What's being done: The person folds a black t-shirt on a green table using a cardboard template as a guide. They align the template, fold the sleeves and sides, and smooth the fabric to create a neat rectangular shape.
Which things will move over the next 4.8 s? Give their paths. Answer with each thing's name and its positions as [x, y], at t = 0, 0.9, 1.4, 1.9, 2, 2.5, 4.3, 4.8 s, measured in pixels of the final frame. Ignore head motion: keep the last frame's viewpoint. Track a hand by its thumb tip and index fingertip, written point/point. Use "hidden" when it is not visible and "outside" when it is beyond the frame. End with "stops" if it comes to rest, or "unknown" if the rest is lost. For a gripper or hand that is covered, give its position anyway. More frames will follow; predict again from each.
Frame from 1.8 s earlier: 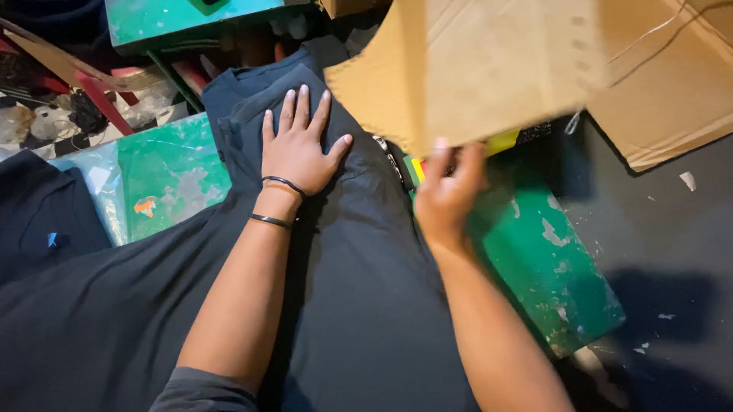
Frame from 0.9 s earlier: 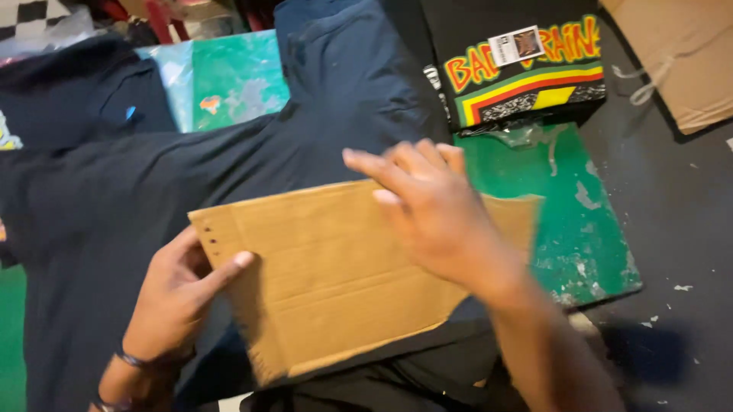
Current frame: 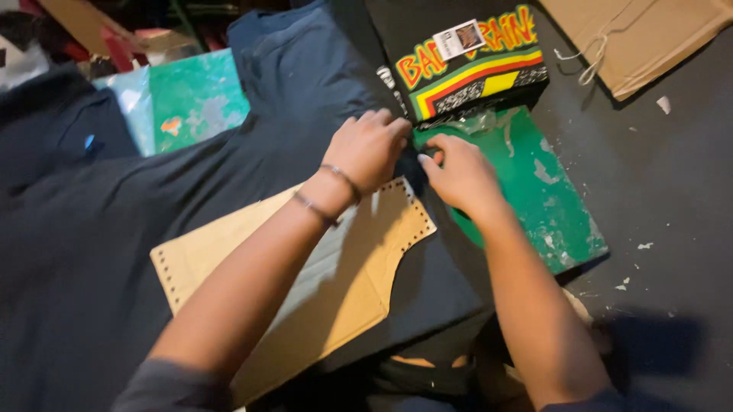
plain black t-shirt: [223, 235] [248, 207] [256, 204] [266, 196] [268, 194] [259, 204] [230, 226] [230, 226]
left hand: [400, 151]/[404, 135] [402, 133]/[398, 113] [406, 131]/[400, 82] [441, 172]/[436, 167] stops
right hand: [423, 164]/[428, 151] [425, 152]/[427, 141] [451, 161]/[456, 146] [485, 263]/[497, 267] [488, 263]/[497, 273] [468, 313]/[491, 322] [426, 220]/[433, 209] [422, 226]/[431, 214]

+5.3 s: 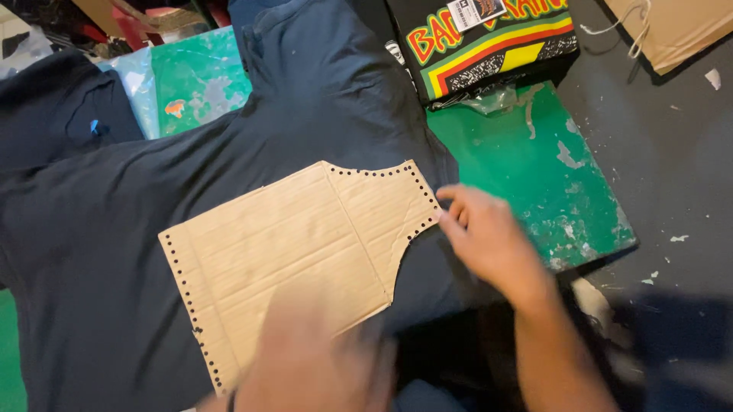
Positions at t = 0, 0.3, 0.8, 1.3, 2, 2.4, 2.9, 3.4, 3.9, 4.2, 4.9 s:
cardboard folding template: [298, 265] [301, 237] stops
plain black t-shirt: [229, 217] [230, 217] [240, 209] [236, 213] [238, 211] [237, 211] [238, 210] [239, 215] [236, 204] [238, 206] [233, 197]
left hand: [382, 348]/[370, 351] [417, 185]/[423, 155] [416, 185]/[420, 147] [408, 179]/[410, 150] [383, 62]/[379, 63] [362, 56]/[369, 33] [358, 41]/[343, 11] [312, 18]/outside [317, 19]/[315, 2] [312, 20]/[304, 1] [334, 23]/outside
right hand: [441, 217]/[437, 197] [438, 162]/[443, 149] [441, 153]/[441, 128] [440, 158]/[449, 150] [437, 132]/[456, 141] [435, 138]/[442, 127] [438, 139]/[431, 129] [438, 137]/[426, 126] [352, 72]/[353, 30] [353, 77]/[356, 38] [353, 78]/[357, 41]

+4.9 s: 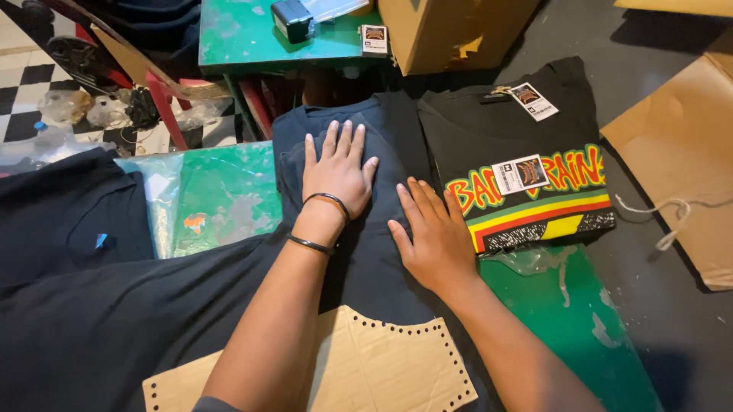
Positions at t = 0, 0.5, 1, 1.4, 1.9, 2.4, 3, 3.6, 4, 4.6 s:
left hand: [376, 160]/[361, 130] [382, 165]/[369, 135] [382, 166]/[372, 132] [382, 167]/[379, 136] [385, 175]/[381, 141] [388, 175]/[375, 144] [400, 217]/[399, 188] [409, 217]/[401, 175] [408, 208]/[395, 165] [399, 187]/[373, 137]
right hand: [390, 222]/[399, 186] [391, 224]/[399, 186] [390, 224]/[400, 187] [389, 225]/[399, 188] [378, 236]/[389, 196] [414, 304]/[413, 266] [425, 300]/[421, 267] [422, 302]/[416, 261] stops

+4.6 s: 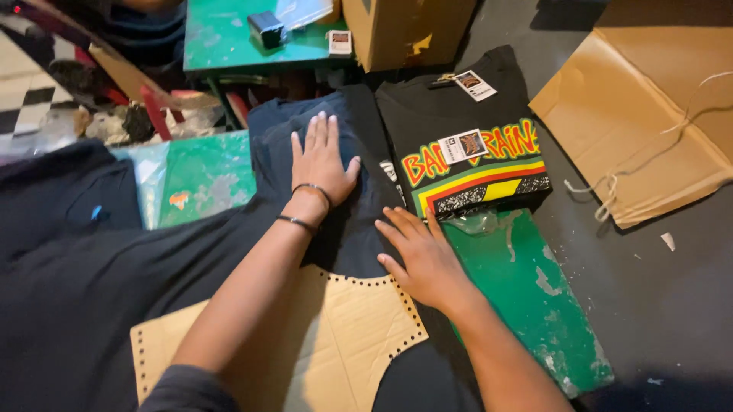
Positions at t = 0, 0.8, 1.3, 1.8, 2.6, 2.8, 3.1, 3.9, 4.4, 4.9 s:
cardboard folding template: [281, 349] [308, 344] [315, 342] [323, 343] [338, 343] [345, 368] [352, 375] [393, 337] [383, 341] [380, 350]
left hand: [358, 162]/[333, 120] [312, 411]/[296, 349] outside/[267, 382] [225, 400]/[209, 349] [257, 330]/[258, 285] [286, 301]/[293, 262] [299, 309]/[314, 285] [289, 312]/[293, 266] [290, 318]/[286, 286] [291, 325]/[297, 290]
right hand: [381, 259]/[374, 223] [420, 219]/[417, 222] [418, 376]/[431, 326] [444, 331]/[457, 287] [426, 342]/[452, 276] [437, 348]/[444, 276] [430, 333]/[423, 287] [448, 297]/[467, 276] [428, 306]/[421, 272] [426, 318]/[420, 285]

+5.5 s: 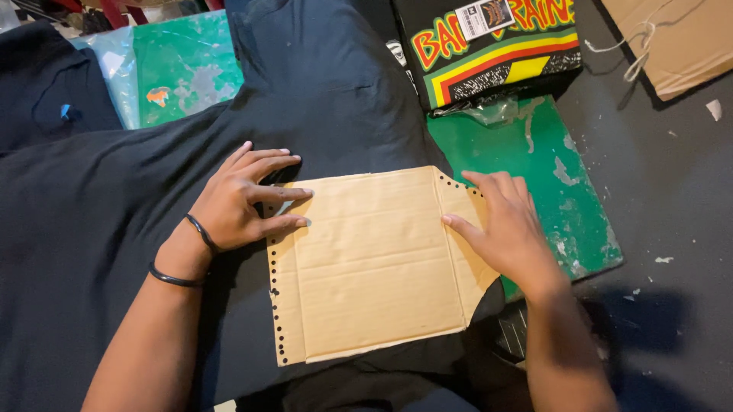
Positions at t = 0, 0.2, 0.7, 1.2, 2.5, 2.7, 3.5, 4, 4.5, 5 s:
cardboard folding template: [389, 261] [396, 254] [393, 250] [394, 244] [389, 238] [392, 239] [395, 234] [395, 240] [387, 237] [386, 239]
plain black t-shirt: [223, 229] [223, 229] [223, 229] [223, 229] [223, 229] [223, 229] [233, 223] [221, 223] [221, 223] [235, 206]
left hand: [303, 222]/[305, 200] [304, 222]/[306, 198] [333, 242]/[350, 207] [364, 305]/[341, 246] [239, 288]/[214, 239] [207, 252]/[183, 212] [156, 169]/[138, 125] [359, 244]/[358, 194] [389, 214]/[385, 160] [364, 178]/[371, 147]
right hand: [451, 219]/[461, 177] [452, 215]/[463, 172] [449, 210]/[469, 176] [531, 214]/[529, 184] [495, 225]/[490, 198] [497, 226]/[490, 199] [423, 224]/[429, 177] [453, 212]/[452, 173] [445, 159]/[436, 143] [447, 150]/[434, 144]

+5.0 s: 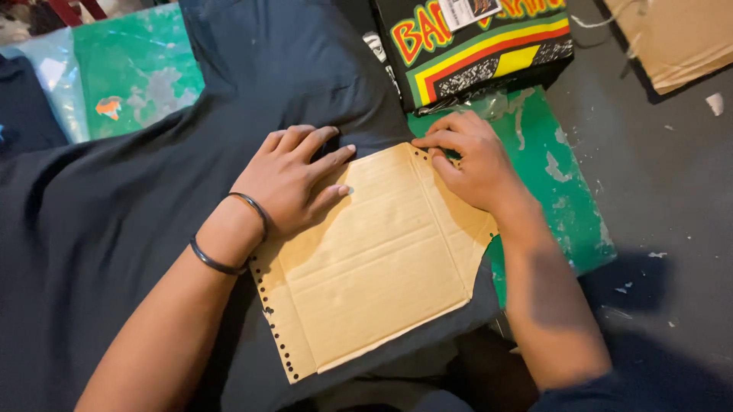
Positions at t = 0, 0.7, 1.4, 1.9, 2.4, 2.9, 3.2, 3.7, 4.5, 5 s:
plain black t-shirt: [206, 229] [214, 215] [212, 209] [213, 213] [201, 251] [201, 251] [201, 251] [201, 251] [197, 262] [201, 261]
left hand: [345, 190]/[351, 154] [346, 192]/[351, 152] [351, 189]/[357, 149] [351, 197]/[356, 148] [353, 203]/[377, 181] [172, 266]/[144, 215] [189, 229]/[158, 185] [273, 156]/[236, 95] [257, 66]/[216, 31] [232, 66]/[182, 34]
right hand: [432, 152]/[418, 146] [459, 141]/[453, 129] [444, 169]/[448, 145] [442, 172]/[449, 150] [440, 170]/[443, 143] [399, 231]/[391, 182] [397, 231]/[391, 183] [339, 156]/[342, 98] [296, 76]/[291, 26] [301, 72]/[301, 25]

